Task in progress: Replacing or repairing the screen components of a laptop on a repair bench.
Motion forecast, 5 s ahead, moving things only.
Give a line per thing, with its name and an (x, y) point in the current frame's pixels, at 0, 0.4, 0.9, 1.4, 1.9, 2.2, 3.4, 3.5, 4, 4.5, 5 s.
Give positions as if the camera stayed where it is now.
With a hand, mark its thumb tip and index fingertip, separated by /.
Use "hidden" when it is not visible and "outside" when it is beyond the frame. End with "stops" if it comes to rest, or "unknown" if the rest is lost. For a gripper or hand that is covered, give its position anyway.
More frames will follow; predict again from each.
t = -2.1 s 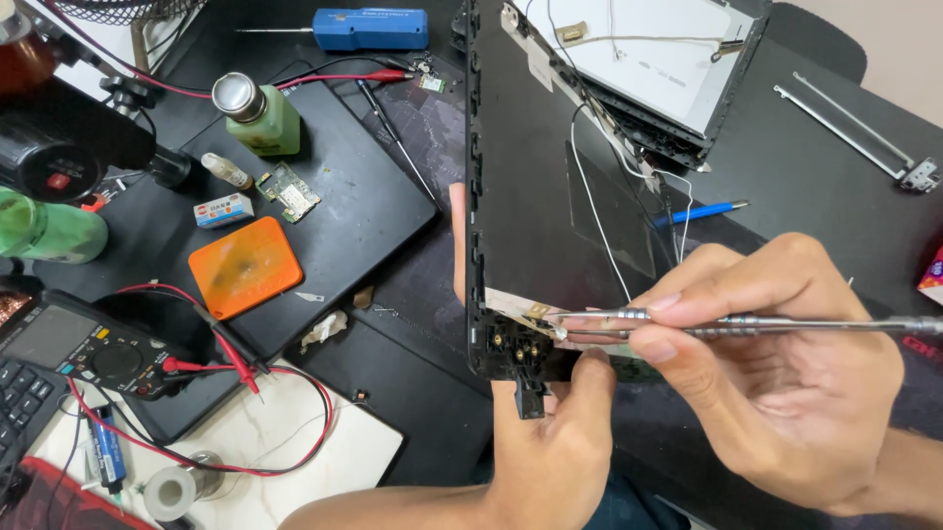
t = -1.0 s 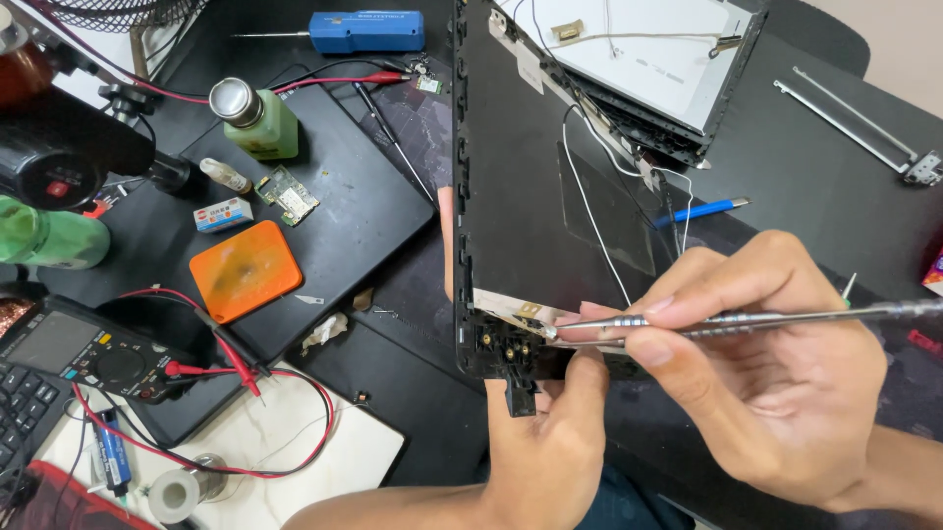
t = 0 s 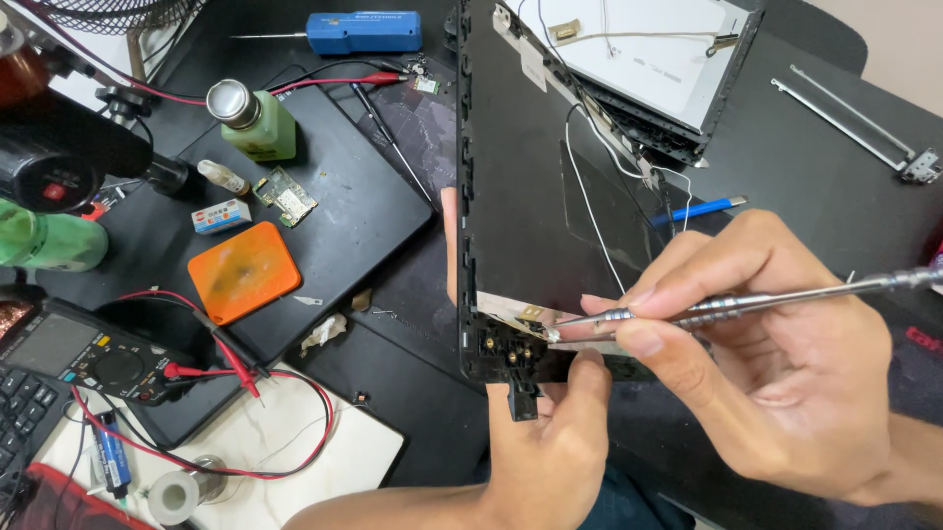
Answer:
black laptop lid cover: (554, 213) (557, 182) (574, 268) (578, 308) (569, 318) (566, 312) (560, 317) (561, 319) (560, 315) (560, 317) (559, 287)
metal tweezers: (740, 303) outside (807, 290) (728, 261) stops
green rubber air blower: (860, 320) (860, 320) (860, 320) (840, 332) (744, 187) (606, 99) (386, 104) (388, 124) (377, 137) (421, 145) (504, 144)
left hand: (602, 355)/(586, 317) (520, 288)/(504, 278) (492, 186)/(482, 146) (497, 203)/(477, 148) (486, 220)/(474, 186) (485, 221)/(472, 199) (489, 222)/(480, 190) (491, 224)/(484, 191) (490, 220)/(483, 188) (489, 221)/(483, 189) (487, 201)/(475, 171)
right hand: (644, 340)/(660, 308) (918, 211)/(912, 189) (770, 303)/(802, 273) (793, 335)/(856, 304) (766, 221)/(781, 163) (708, 144)/(703, 92) outside/(512, 137) (568, 3)/(516, 148) (570, 20)/(535, 164) (599, 8)/(556, 157) (657, 23)/(608, 145)

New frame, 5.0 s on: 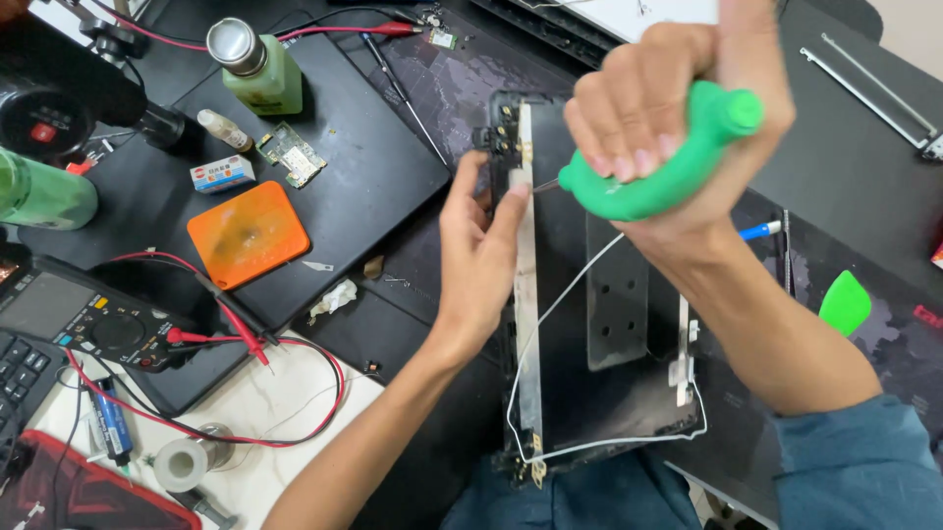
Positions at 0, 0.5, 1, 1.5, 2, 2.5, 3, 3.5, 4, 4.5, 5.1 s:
black laptop lid cover: (597, 287) (558, 165) (570, 171) (568, 175) (566, 183) (566, 178) (561, 175) (595, 154) (606, 156) (609, 168) (601, 183)
metal tweezers: (787, 258) (787, 258) (787, 258) (787, 258) (787, 258) (787, 258) (787, 258) (787, 258) (787, 258) (787, 258) (804, 368)
green rubber air blower: (659, 159) (786, 287) (747, 308) (724, 291) (704, 301) (756, 349) (792, 343) outside outside (895, 232) (895, 232)
left hand: (523, 191)/(508, 156) (483, 119)/(436, 72) (496, 127)/(448, 82) (487, 116)/(443, 74) (481, 110)/(440, 69) (481, 101)/(448, 61) (512, 114)/(441, 42) (549, 157)/(478, 64) (574, 152)/(487, 55) (574, 156)/(496, 57) (571, 159)/(495, 63)
right hand: outside/(687, 141) (928, 274)/(724, 260) (848, 269)/(717, 301) (823, 168)/(701, 273) (799, 196)/(697, 285) (839, 144)/(697, 311) (819, 139)/(702, 301) (932, 115)/(841, 267) (875, 233)/(921, 200) (770, 290)/(800, 288) (720, 327)/(779, 320)

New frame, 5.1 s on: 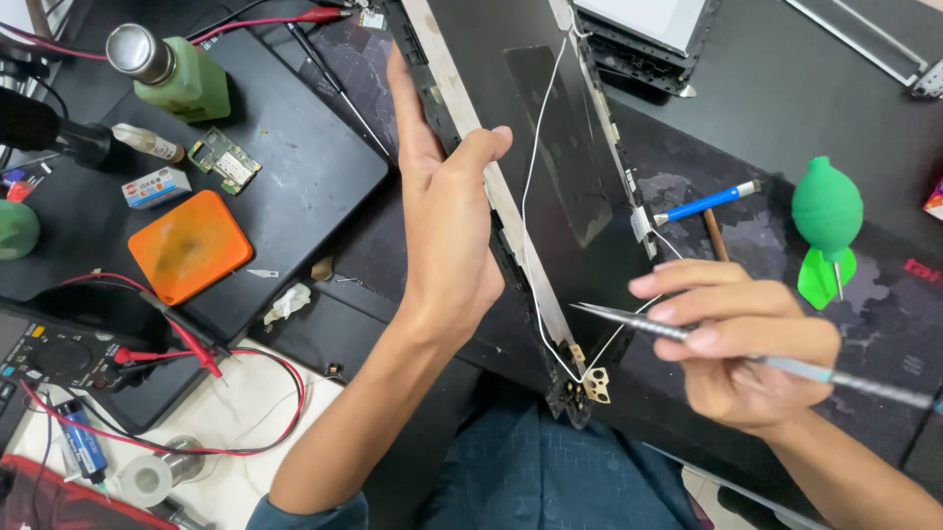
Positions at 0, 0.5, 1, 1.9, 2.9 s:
black laptop lid cover: (538, 162) (533, 181) (547, 180) (556, 186) (551, 187)
metal tweezers: (759, 356) (685, 353) (639, 343) (634, 353) (628, 351)
left hand: (497, 140)/(404, 36) (504, 150)/(436, 30) (509, 146)/(453, 33) (518, 147)/(462, 40) (518, 149)/(465, 30)
right hand: (674, 313)/(732, 304) (608, 322)/(634, 330) (581, 312)/(592, 316) (587, 332)/(586, 323) (583, 341)/(582, 319)

